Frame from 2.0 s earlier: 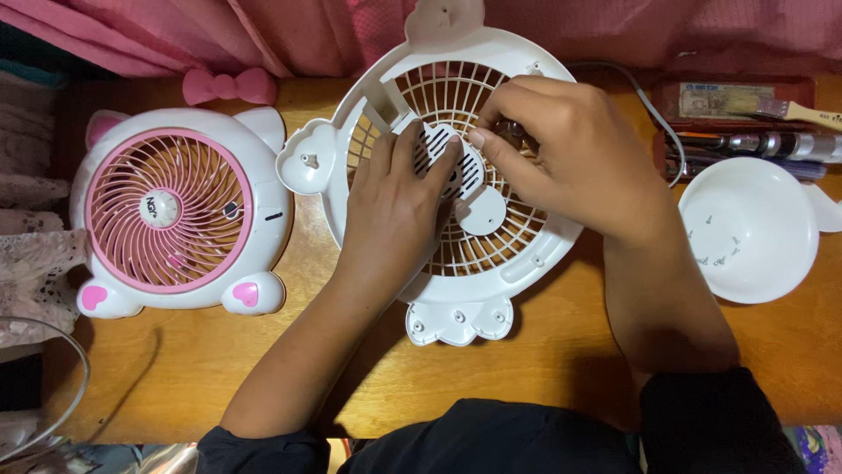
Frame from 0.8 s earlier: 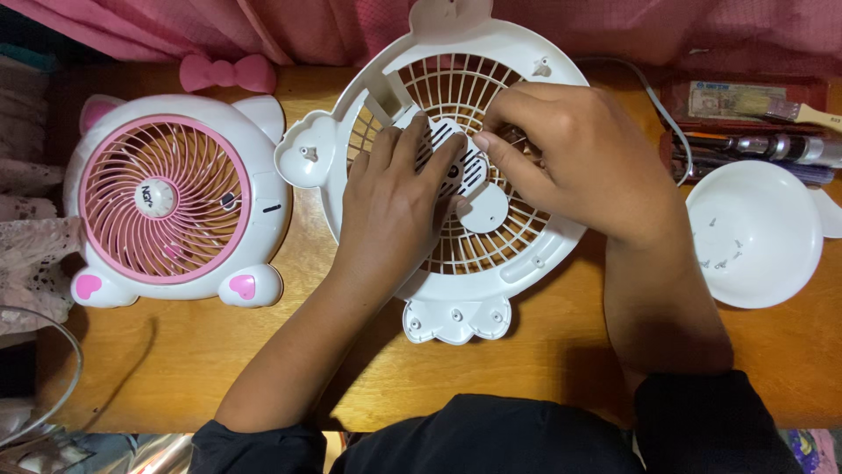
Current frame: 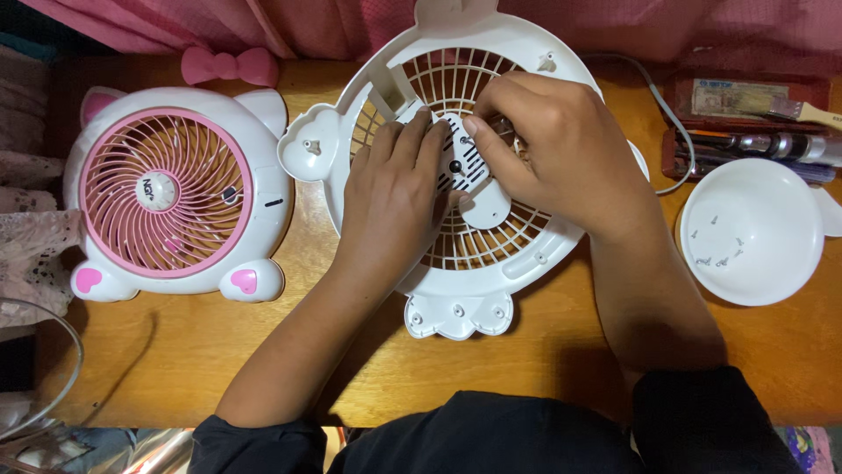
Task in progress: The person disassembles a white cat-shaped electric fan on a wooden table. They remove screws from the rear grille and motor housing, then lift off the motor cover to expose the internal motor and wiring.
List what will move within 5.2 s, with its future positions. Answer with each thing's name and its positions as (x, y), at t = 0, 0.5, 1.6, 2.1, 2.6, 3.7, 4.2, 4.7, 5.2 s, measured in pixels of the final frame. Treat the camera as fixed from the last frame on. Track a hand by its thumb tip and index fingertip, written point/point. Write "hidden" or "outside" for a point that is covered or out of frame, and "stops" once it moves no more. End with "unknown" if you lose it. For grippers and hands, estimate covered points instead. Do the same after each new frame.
large silver screwdriver: (792, 146) (792, 146) (792, 146) (792, 146) (792, 146) (792, 146) (801, 140) (821, 146) outside
thin red-handled screwdriver: (518, 142) hidden (571, 131) (659, 167) (779, 173) (741, 149) hidden hidden hidden
left hand: (456, 200)/(439, 123) (455, 198)/(440, 121) (460, 197)/(453, 111) (513, 224)/(546, 185) (619, 263)/(656, 229) (696, 280)/(703, 260) (706, 272)/(717, 248) (709, 274)/(723, 244) (690, 279)/(739, 238)
right hand: (469, 123)/(487, 118) (462, 110)/(505, 112) (529, 138)/(560, 134) (679, 154)/(668, 171) (818, 165)/(798, 177) (752, 155)/(771, 131) (799, 155)/(802, 119) (814, 155)/(810, 113) outside

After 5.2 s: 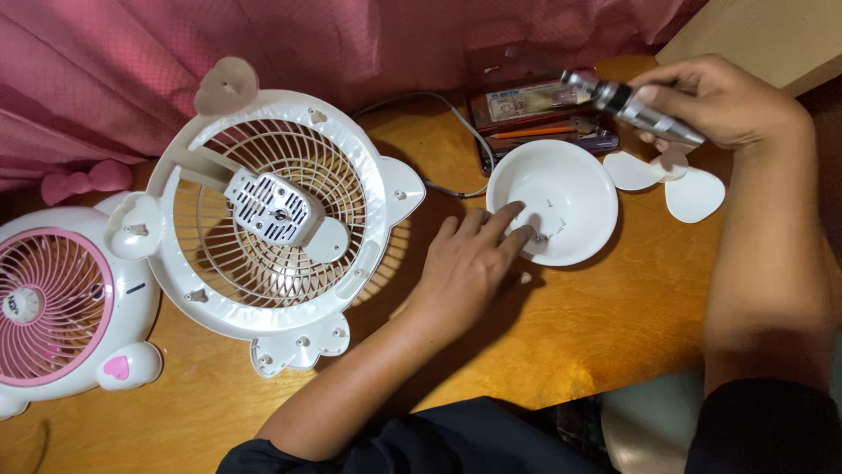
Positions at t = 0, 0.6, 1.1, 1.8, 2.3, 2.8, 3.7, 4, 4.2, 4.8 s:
large silver screwdriver: (634, 111) (421, 165) (152, 183) (89, 176) (126, 173) (141, 173) outside outside outside (64, 186)
left hand: (508, 265)/(527, 218) (426, 305)/(425, 237) (274, 261)/(239, 203) (275, 265)/(262, 215) (264, 265)/(260, 214) (267, 264)/(261, 217) (275, 265)/(261, 217) (273, 267)/(263, 218) (269, 266)/(263, 216) (287, 275)/(261, 217)
right hand: (640, 98)/(624, 98) (483, 184)/(464, 130) (305, 142)/(328, 97) (258, 141)/(262, 107) (278, 146)/(277, 96) (285, 138)/(291, 102) (206, 191)/(191, 137) (186, 184)/(171, 148) (179, 176)/(168, 156) (165, 134)/(185, 121)

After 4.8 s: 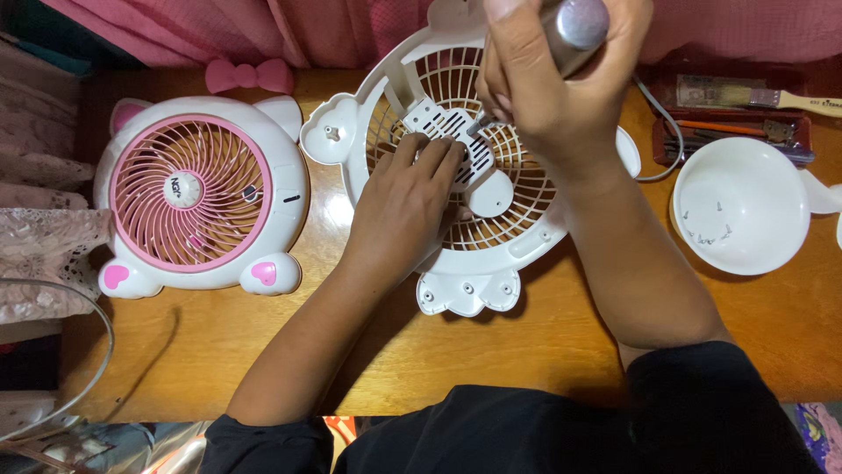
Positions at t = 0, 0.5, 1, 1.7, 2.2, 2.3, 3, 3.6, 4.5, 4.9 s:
large silver screwdriver: (563, 50) (530, 60) (495, 39) (537, 45) (518, 42) (518, 34) (539, 33) (516, 49) (522, 44) (526, 41)
left hand: (455, 211)/(454, 143) (456, 215)/(453, 148) (457, 214)/(454, 149) (463, 229)/(454, 145) (462, 224)/(453, 147) (463, 224)/(453, 146) (464, 227)/(456, 144) (461, 219)/(455, 146) stops
right hand: (496, 20)/(526, 10) outside/(531, 48) (440, 26)/(455, 43) (477, 49)/(506, 78) (458, 28)/(492, 2) (464, 21)/(491, 13) (476, 25)/(494, 55) (461, 34)/(498, 2) (471, 10)/(487, 22) (447, 54)/(483, 69)

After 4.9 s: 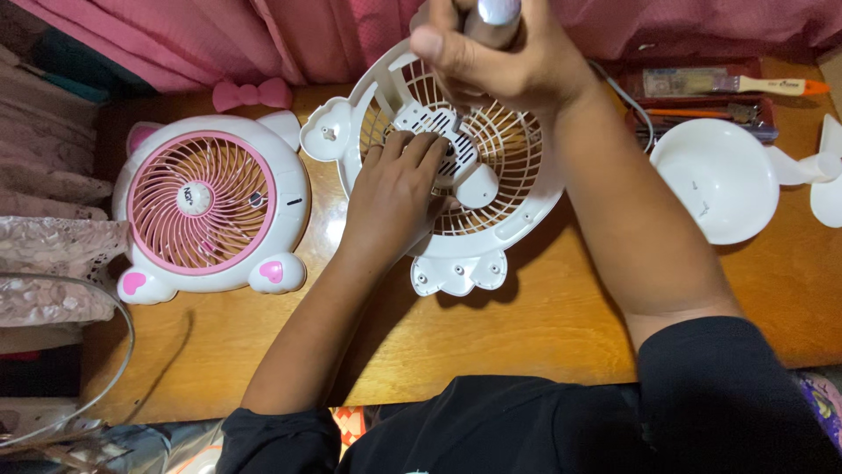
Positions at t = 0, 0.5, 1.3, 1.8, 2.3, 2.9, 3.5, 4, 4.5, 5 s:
large silver screwdriver: (489, 29) (470, 50) (472, 49) (471, 92) (468, 40) (470, 45) (476, 41) (489, 26) (506, 12) (500, 13)
left hand: (451, 206)/(441, 141) (457, 204)/(442, 139) (457, 201)/(444, 139) (454, 198)/(444, 137) (450, 202)/(444, 139) (452, 187)/(437, 124) (455, 172)/(439, 113) (453, 136)/(443, 89) (498, 62)/outside (504, 54)/(483, 4)
right hand: (421, 46)/(455, 58) (451, 71)/(493, 59) (464, 70)/(487, 53) (452, 59)/(503, 45) (422, 66)/(468, 45) (472, 20)/(466, 12) outside outside outside outside

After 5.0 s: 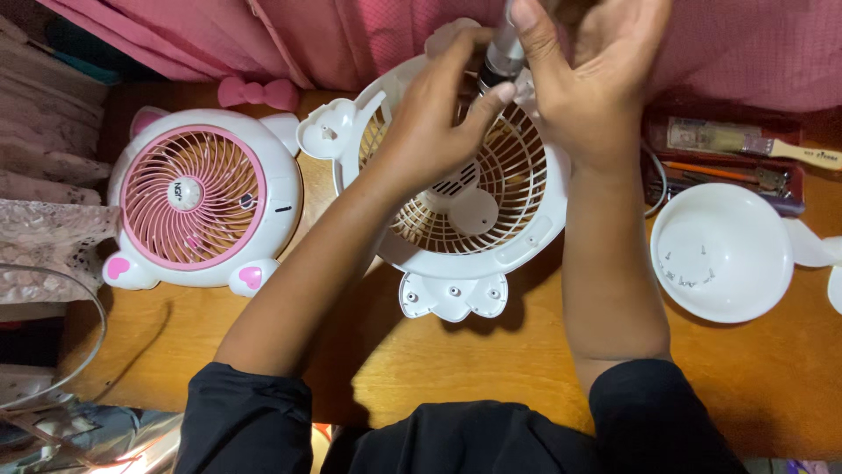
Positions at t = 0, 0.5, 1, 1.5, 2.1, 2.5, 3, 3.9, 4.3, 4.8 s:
large silver screwdriver: (507, 50) (510, 48) (518, 32) (497, 10) (510, 5) (502, 30) (476, 70) (469, 63) stops
left hand: (508, 90)/(491, 36) (511, 90)/(494, 24) (506, 99)/(489, 25) (486, 88)/(477, 29) (480, 82)/(474, 23) (483, 98)/(471, 30) (463, 122)/(449, 70) (441, 123)/(434, 74) stops
right hand: (517, 14)/outside (519, 26)/outside (479, 33)/(529, 22) (477, 37)/outside (483, 26)/outside (465, 48)/(507, 15) (462, 52)/(499, 31) (432, 64)/(477, 26) stops

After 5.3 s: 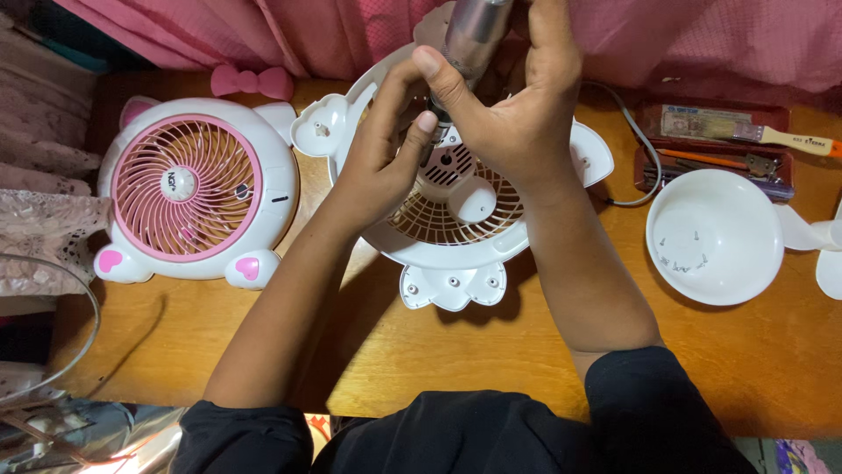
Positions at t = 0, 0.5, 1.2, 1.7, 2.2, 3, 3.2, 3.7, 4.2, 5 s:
large silver screwdriver: (467, 50) (456, 70) (419, 79) (435, 51) (451, 46) (464, 48) (461, 52) (448, 55) (444, 55) (444, 69)
left hand: (438, 116)/(433, 65) (404, 135)/(409, 98) (360, 110)/(354, 107) (360, 104)/(356, 106) (363, 107)/(359, 104) stops
right hand: (422, 55)/(480, 1) (394, 83)/outside (369, 105)/(416, 38) (399, 64)/(416, 26) (380, 31)/(417, 61) (397, 53)/(433, 86) (419, 52)/(409, 49) (392, 37)/(413, 50) (387, 58)/(419, 75) (371, 75)/(406, 94)

